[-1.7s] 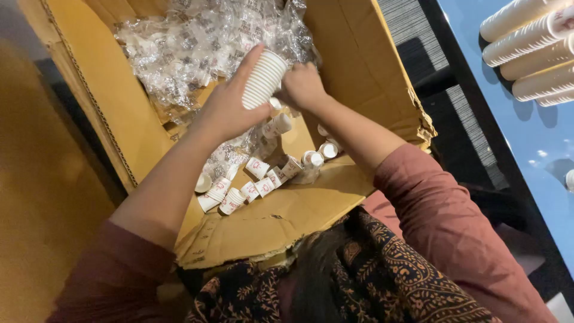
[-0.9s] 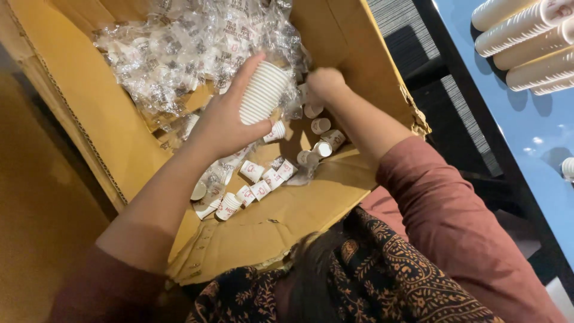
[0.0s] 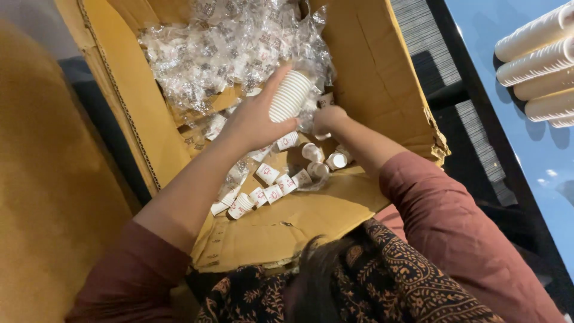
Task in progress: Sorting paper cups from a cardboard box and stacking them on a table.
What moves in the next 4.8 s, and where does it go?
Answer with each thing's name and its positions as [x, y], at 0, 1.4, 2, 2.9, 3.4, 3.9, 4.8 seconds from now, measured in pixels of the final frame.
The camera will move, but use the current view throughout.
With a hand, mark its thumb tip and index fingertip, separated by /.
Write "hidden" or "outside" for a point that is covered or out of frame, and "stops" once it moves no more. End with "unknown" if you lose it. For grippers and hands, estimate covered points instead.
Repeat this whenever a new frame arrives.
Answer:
tall stack of white paper cups: [290, 96] [304, 91] [301, 88] [316, 102] [319, 99] [291, 71] [306, 79]
left hand: [296, 124]/[289, 61] [302, 122]/[298, 50] [298, 117]/[293, 51] [315, 134]/[312, 65] [316, 130]/[312, 66] [290, 101]/[275, 41] [302, 112]/[287, 40]
right hand: [321, 133]/[321, 123] [300, 113]/[301, 107] [318, 54]/[313, 59] [324, 156]/[324, 144] [300, 128]/[301, 112] [315, 93]/[320, 77] [316, 31]/[309, 39]

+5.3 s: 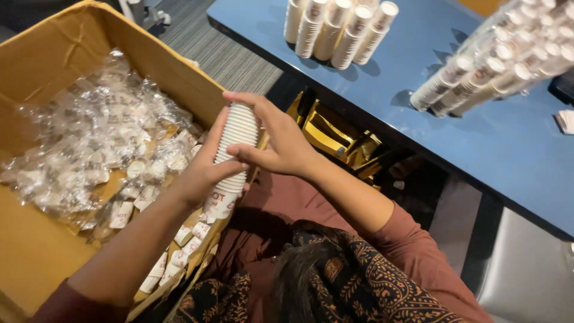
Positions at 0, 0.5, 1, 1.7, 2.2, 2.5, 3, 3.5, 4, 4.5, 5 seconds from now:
tall stack of white paper cups: [233, 157] [372, 66] [358, 53] [377, 49] stops
left hand: [239, 165]/[227, 108] [329, 82]/[329, 90] [248, 148]/[250, 132] [62, 158]/outside [108, 178]/[77, 157] [105, 185]/[77, 165] [103, 189]/[74, 174] [111, 189]/[81, 173] [119, 193]/[91, 175] [120, 191]/[91, 174] [122, 185]/[97, 171]
right hand: [233, 153]/[234, 95] [355, 82]/[369, 69] [344, 74]/[359, 65] [259, 112]/[258, 96] [208, 185]/[201, 175] [220, 206]/[221, 198] [189, 249]/[171, 237] [184, 226]/[162, 226] [194, 224]/[165, 231] [207, 220]/[186, 228] [201, 203]/[188, 196]

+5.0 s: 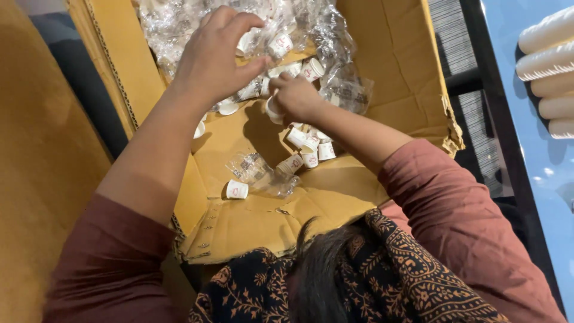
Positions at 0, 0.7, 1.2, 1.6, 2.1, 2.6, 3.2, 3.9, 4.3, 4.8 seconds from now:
short stack of white paper cups: hidden [237, 37] [237, 41] [241, 45] [245, 44] [256, 54] [242, 44] [246, 47] [239, 46] [217, 44]
left hand: [267, 64]/[258, 28] [258, 47]/[239, 5] [255, 60]/[233, 27] [258, 62]/[235, 27] [267, 62]/[243, 26] [266, 73]/[266, 33] [267, 51]/[243, 22] [271, 63]/outside [259, 57]/[243, 34] [241, 56]/[210, 25]
right hand: [285, 126]/[277, 109] [283, 144]/[279, 142] [276, 119]/[280, 118] [277, 153]/[272, 135] [279, 29]/[281, 14] [267, 38]/[262, 15] [280, 139]/[275, 136] [273, 34]/[274, 35] [244, 77]/[249, 72] [265, 35]/[273, 42]

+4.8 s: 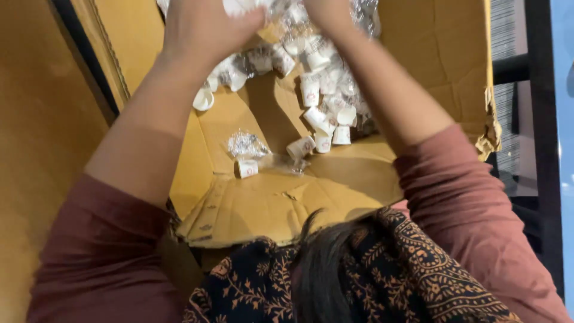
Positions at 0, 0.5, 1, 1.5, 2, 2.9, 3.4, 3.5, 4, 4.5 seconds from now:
short stack of white paper cups: [239, 6] [247, 6] [257, 5] outside [272, 14] [288, 31] [287, 24] [293, 31] [281, 20] [287, 28]
empty clear plastic sleeve: [265, 153] [265, 153] [287, 108] [267, 130] stops
right hand: [289, 2]/[297, 12] [249, 122]/[247, 120] outside [291, 75]/[285, 68] [303, 30]/[301, 23] [344, 137]/[348, 119] [341, 6]/[330, 17] [329, 16]/[313, 25] [340, 96]/[340, 92] [335, 95]/[333, 79]

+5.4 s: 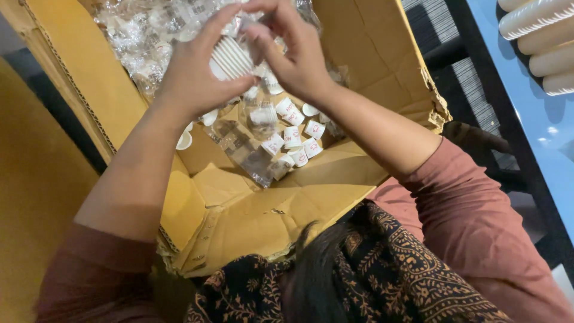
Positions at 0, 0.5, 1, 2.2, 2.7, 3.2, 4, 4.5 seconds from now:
short stack of white paper cups: [231, 59] [215, 47] [218, 54] [234, 71] [235, 60] [240, 60] [220, 51] [228, 54]
left hand: [252, 75]/[234, 15] [238, 59]/[214, 21] [245, 70]/[223, 28] [250, 82]/[237, 10] [259, 73]/[240, 31] [257, 78]/[231, 7] [242, 65]/[221, 23] [248, 68]/[232, 28]
right hand: [258, 30]/[256, 14] [266, 151]/[265, 148] [262, 82]/[265, 49] [250, 50]/[259, 63] [309, 123]/[308, 109] [244, 39]/[243, 24] [255, 119]/[243, 112] [277, 115]/[266, 104]

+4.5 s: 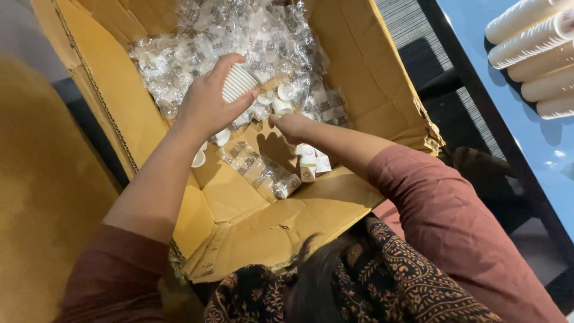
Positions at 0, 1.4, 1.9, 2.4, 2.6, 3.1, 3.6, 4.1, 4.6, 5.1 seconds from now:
left hand: [255, 96]/[241, 62] [252, 104]/[235, 60] [252, 110]/[239, 51] [253, 111]/[241, 52] [253, 115]/[242, 56] [245, 103]/[227, 60] [250, 111]/[236, 51] [250, 106]/[241, 53] [250, 109]/[239, 49] [245, 97]/[227, 37]
right hand: [285, 136]/[274, 126] [271, 98]/[275, 99] [259, 70]/[259, 75] [254, 90]/[258, 94] [255, 93]/[257, 93] [288, 161]/[291, 157] [256, 64]/[258, 78] [283, 144]/[280, 134] [256, 63]/[245, 44] [268, 132]/[267, 126]

